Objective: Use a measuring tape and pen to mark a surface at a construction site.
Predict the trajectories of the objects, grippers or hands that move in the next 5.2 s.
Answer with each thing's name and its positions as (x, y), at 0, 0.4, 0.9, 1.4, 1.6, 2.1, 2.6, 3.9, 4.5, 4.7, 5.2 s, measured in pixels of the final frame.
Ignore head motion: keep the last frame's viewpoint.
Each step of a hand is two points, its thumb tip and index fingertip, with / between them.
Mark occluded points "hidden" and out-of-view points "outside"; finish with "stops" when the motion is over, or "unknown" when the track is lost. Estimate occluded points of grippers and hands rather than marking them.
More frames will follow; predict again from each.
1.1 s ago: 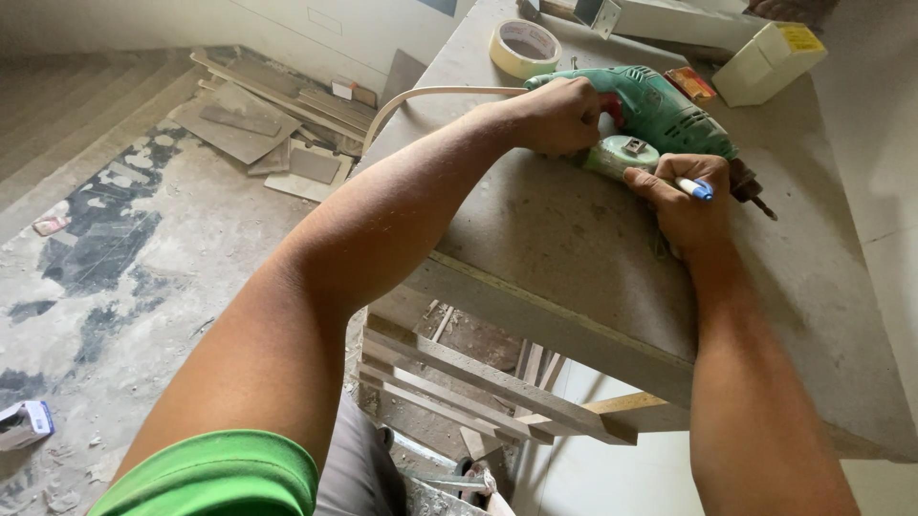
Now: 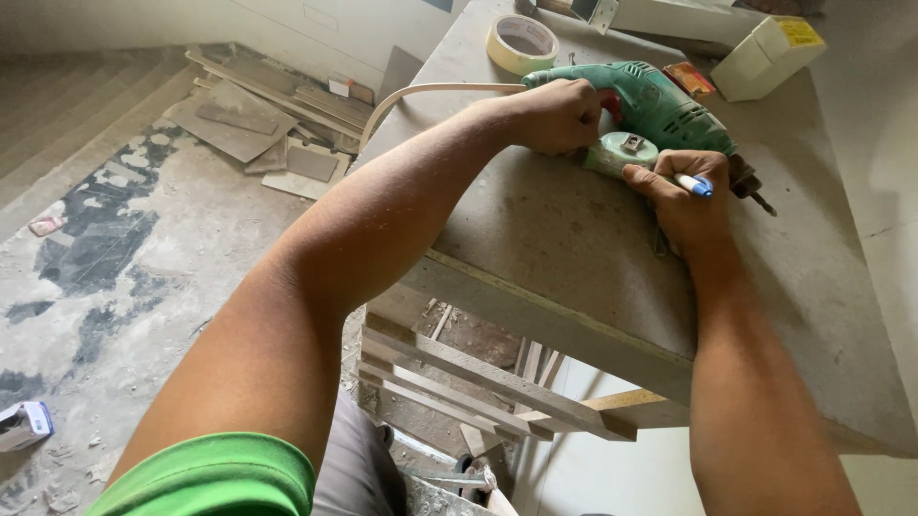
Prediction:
left hand: (593, 125)/(604, 135) (594, 138)/(569, 142) (612, 117)/(593, 126) (612, 138)/(585, 146) (610, 134)/(585, 147) (606, 132)/(593, 137) (594, 157)/(609, 140) (598, 148)/(595, 133) (599, 146)/(597, 132) (599, 148)/(598, 135) (593, 141)/(593, 133)

